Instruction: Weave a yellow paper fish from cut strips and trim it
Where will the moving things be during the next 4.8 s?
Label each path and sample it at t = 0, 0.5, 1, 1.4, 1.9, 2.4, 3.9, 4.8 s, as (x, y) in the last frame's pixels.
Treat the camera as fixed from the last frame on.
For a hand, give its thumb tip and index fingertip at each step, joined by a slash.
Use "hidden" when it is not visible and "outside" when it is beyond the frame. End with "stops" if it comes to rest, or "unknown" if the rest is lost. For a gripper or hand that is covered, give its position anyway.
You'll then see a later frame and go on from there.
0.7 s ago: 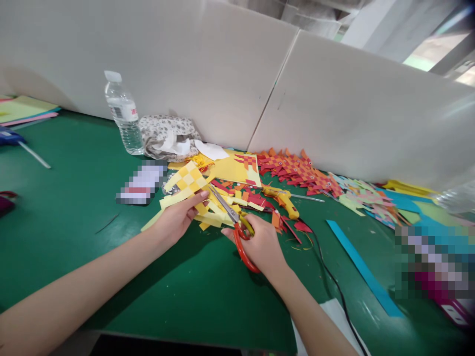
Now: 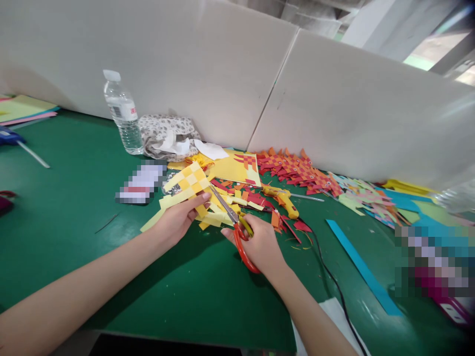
woven yellow paper fish: (191, 181) (193, 183) (195, 185) (195, 185) (195, 185) (197, 188) stops
left hand: (209, 194)/(208, 192) (211, 196)/(208, 193) (213, 199)/(210, 199) (214, 201)/(211, 193) (214, 199)/(209, 186) (217, 204)/(212, 186) (213, 200)/(210, 194) (211, 196)/(209, 194)

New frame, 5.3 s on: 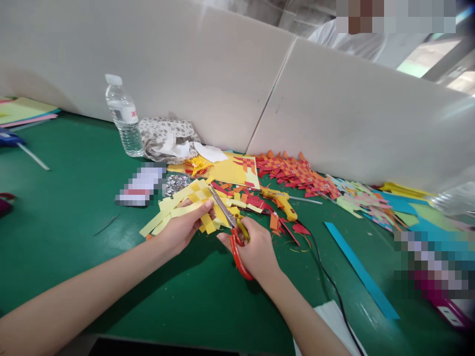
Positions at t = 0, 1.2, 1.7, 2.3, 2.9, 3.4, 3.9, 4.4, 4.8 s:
red and yellow handled scissors: (234, 226) (247, 220) (247, 219) (266, 211) (266, 211) (264, 212) (255, 215) (241, 220) (248, 219)
woven yellow paper fish: (197, 196) (202, 196) (211, 201) (227, 216) (231, 213) (233, 211) (214, 215) (211, 216) (206, 215)
left hand: (212, 201)/(210, 200) (213, 202)/(210, 205) (220, 211)/(212, 218) (225, 230)/(218, 216) (223, 218)/(215, 201) (221, 215)/(213, 195) (214, 201)/(213, 201) (217, 204)/(212, 204) (212, 200)/(207, 200)
right hand: (218, 236)/(242, 238) (234, 224)/(252, 235) (234, 225)/(248, 232) (242, 220)/(251, 220) (242, 221)/(251, 219) (238, 223)/(250, 219) (233, 226)/(245, 220) (231, 230)/(244, 226) (235, 225)/(248, 224)

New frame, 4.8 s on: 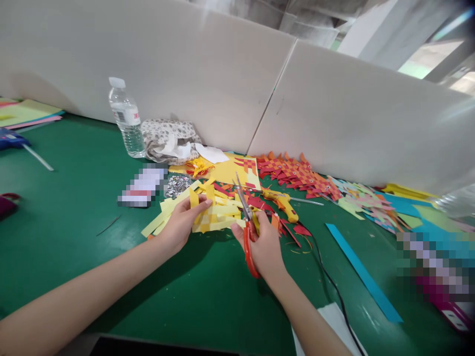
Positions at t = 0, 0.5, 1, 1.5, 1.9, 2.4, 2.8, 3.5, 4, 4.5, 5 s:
red and yellow handled scissors: (249, 220) (235, 224) (238, 223) (240, 221) (235, 224) stops
woven yellow paper fish: (207, 216) (210, 216) (213, 222) (214, 224) (211, 219) (211, 218) (212, 220) stops
left hand: (213, 201)/(208, 201) (212, 199)/(208, 198) (218, 209)/(214, 200) (224, 217)/(216, 218) (217, 205)/(206, 207) (217, 206)/(208, 206) (217, 207)/(211, 205) (218, 207)/(215, 202) (218, 208)/(215, 205) (219, 208)/(216, 205) (214, 201)/(206, 201)
right hand: (236, 226)/(248, 225) (223, 232)/(238, 230) (230, 231)/(242, 231) (233, 229)/(244, 228) (229, 233)/(240, 227) (229, 232)/(243, 226) (228, 233)/(241, 227) (228, 234)/(242, 230) (225, 234)/(242, 231) (226, 234)/(244, 235) (228, 233)/(243, 235)

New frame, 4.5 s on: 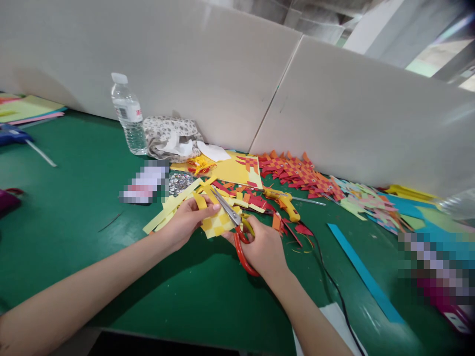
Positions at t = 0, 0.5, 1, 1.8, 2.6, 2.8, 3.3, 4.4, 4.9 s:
woven yellow paper fish: (215, 221) (214, 220) (214, 222) (214, 223) (211, 207) (209, 207) (212, 210) (212, 223) (212, 224)
left hand: (221, 206)/(219, 204) (217, 199)/(208, 199) (219, 202)/(212, 204) (220, 205)/(212, 206) (207, 190)/(205, 193) (206, 190)/(203, 192) (212, 196)/(208, 199) (221, 207)/(216, 210) (222, 207)/(216, 211)

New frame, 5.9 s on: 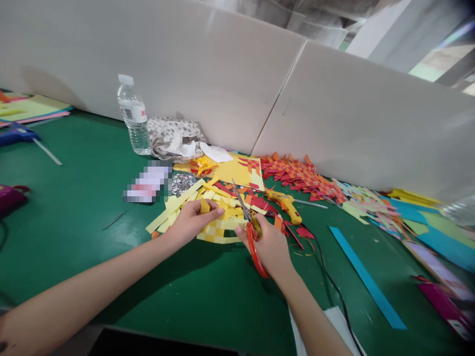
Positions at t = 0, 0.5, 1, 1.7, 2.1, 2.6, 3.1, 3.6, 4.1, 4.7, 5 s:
red and yellow handled scissors: (249, 221) (242, 225) (242, 227) (249, 220) (261, 216) (262, 218) (261, 220) (241, 226) stops
woven yellow paper fish: (214, 228) (214, 229) (214, 229) (214, 229) (224, 218) (221, 239) (222, 219) (223, 222) (223, 226) (223, 228) (224, 231)
left hand: (226, 210)/(218, 216) (225, 210)/(218, 215) (224, 209)/(218, 215) (225, 211)/(218, 216) (230, 220)/(230, 221) (227, 213)/(228, 212) (222, 205)/(217, 205) (223, 203)/(218, 207) (226, 206)/(221, 211) (225, 206)/(220, 210) (227, 211)/(222, 214)
right hand: (239, 228)/(252, 231) (233, 234)/(246, 234) (233, 235)/(250, 240) (239, 228)/(256, 236) (244, 217)/(243, 227) (239, 236)/(246, 229) (242, 225)/(252, 227) (231, 236)/(245, 235) (230, 236)/(244, 235) (230, 234)/(251, 240) (231, 234)/(251, 241)

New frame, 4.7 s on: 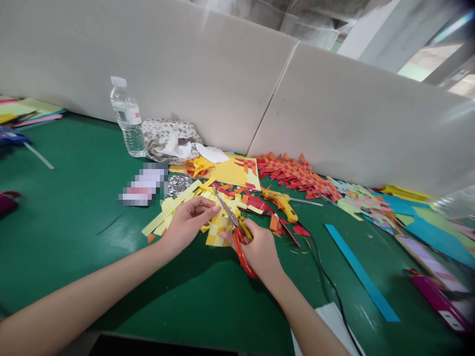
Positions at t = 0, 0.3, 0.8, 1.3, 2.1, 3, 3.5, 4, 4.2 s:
red and yellow handled scissors: (237, 225) (238, 226) (252, 219) (241, 221) (238, 225) (239, 224) (257, 216) stops
woven yellow paper fish: (219, 228) (220, 232) (221, 221) (212, 213) (211, 223) (213, 227) (209, 221) stops
left hand: (221, 207)/(216, 211) (223, 212)/(217, 215) (218, 202)/(212, 207) (215, 201)/(204, 198) (221, 208)/(217, 208) (225, 215)/(220, 217) (219, 209)/(214, 208) stops
right hand: (227, 235)/(247, 240) (228, 235)/(247, 241) (240, 224)/(249, 228) (233, 229)/(246, 232) (230, 234)/(242, 232) (229, 232)/(244, 238) (242, 220)/(250, 223) (244, 217)/(255, 228) (244, 219)/(254, 228)

